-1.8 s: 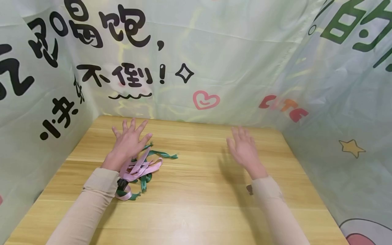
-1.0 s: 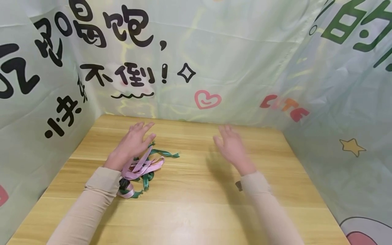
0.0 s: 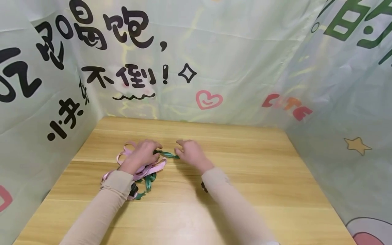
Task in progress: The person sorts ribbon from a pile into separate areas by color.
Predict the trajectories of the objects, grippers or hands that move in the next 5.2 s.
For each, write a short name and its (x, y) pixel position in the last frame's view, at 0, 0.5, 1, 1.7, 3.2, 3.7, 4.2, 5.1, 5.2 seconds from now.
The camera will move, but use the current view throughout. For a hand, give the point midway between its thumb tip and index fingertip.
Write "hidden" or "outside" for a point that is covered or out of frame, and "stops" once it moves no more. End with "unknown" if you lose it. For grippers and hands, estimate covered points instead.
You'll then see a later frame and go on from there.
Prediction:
green ribbon: (165, 154) (165, 153) (165, 151) (165, 145) (171, 139) (177, 136) (182, 136) (194, 137) (197, 137)
left hand: (164, 151) (164, 154) (165, 154) (156, 147) (144, 144) (143, 141) (147, 142) (155, 135) (156, 136)
right hand: (178, 145) (169, 153) (171, 153) (186, 145) (205, 138) (217, 135) (224, 136) (242, 141) (244, 141)

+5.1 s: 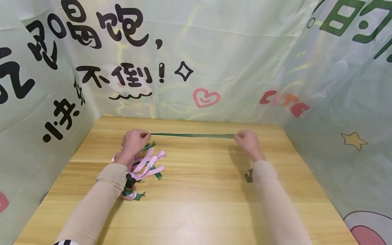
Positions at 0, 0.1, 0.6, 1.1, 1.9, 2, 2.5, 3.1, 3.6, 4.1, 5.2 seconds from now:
green ribbon: (192, 135) (194, 135) (202, 137) (205, 137) (203, 138) (202, 138) (202, 138) (200, 138) stops
left hand: (152, 135) (154, 135) (161, 138) (165, 137) (162, 139) (161, 137) (160, 137) (158, 137) (158, 136) (161, 137) (146, 139)
right hand: (240, 138) (241, 138) (247, 139) (248, 140) (251, 133) (251, 134) (246, 141) (241, 141) (243, 142) (243, 143) (207, 133)

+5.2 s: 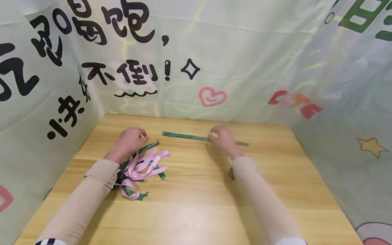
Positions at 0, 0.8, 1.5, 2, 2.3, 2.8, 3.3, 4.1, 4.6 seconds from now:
green ribbon: (149, 146) (149, 146) (153, 147) (153, 146) (152, 145) (153, 144) (156, 142) (161, 138) (167, 137)
left hand: (150, 138) (148, 142) (152, 148) (153, 149) (154, 148) (150, 147) (144, 146) (132, 142) (131, 141)
right hand: (213, 133) (171, 137) (158, 145) (155, 147) (156, 147) (162, 144) (174, 140) (197, 135) (210, 135)

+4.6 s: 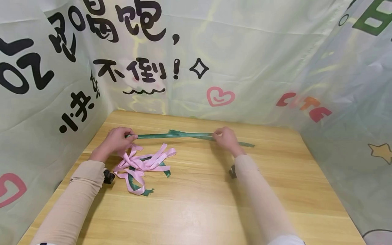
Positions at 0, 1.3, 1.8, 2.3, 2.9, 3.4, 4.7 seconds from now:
green ribbon: (174, 135) (197, 136) (205, 140) (208, 140) stops
left hand: (138, 138) (156, 133) (165, 136) (168, 137) (167, 138) (169, 137) (163, 134)
right hand: (216, 135) (242, 141) (249, 147) (251, 147) (251, 148) (254, 147) (252, 138)

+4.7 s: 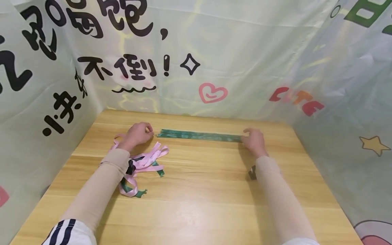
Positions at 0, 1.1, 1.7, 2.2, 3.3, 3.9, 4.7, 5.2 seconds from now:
green ribbon: (158, 169) (158, 169) (158, 169) (157, 166) (154, 160) (153, 160) (154, 160) (153, 156)
left hand: (155, 133) (141, 149) (157, 161) (155, 165) (157, 164) (149, 164) (150, 165) (149, 159)
right hand: (247, 135) (189, 141) (170, 156) (161, 167) (158, 163) (164, 162) (167, 161) (172, 159)

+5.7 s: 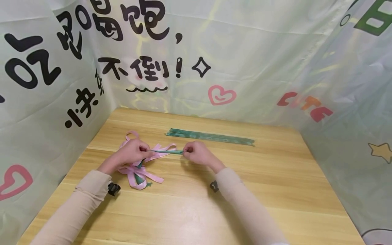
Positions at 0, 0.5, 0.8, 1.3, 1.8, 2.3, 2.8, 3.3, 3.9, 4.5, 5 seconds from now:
green ribbon: (163, 152) (165, 147) (168, 146) (175, 146) (184, 146) (187, 142) (188, 144) (192, 140) (197, 142) (201, 140) (203, 141)
left hand: (153, 157) (148, 150) (148, 149) (147, 148) (150, 148) (150, 145) (151, 145) (155, 140) (162, 136) (168, 135) (171, 135)
right hand: (186, 155) (195, 151) (201, 148) (211, 147) (223, 147) (230, 144) (229, 144) (235, 140) (238, 143) (241, 145) (242, 145)

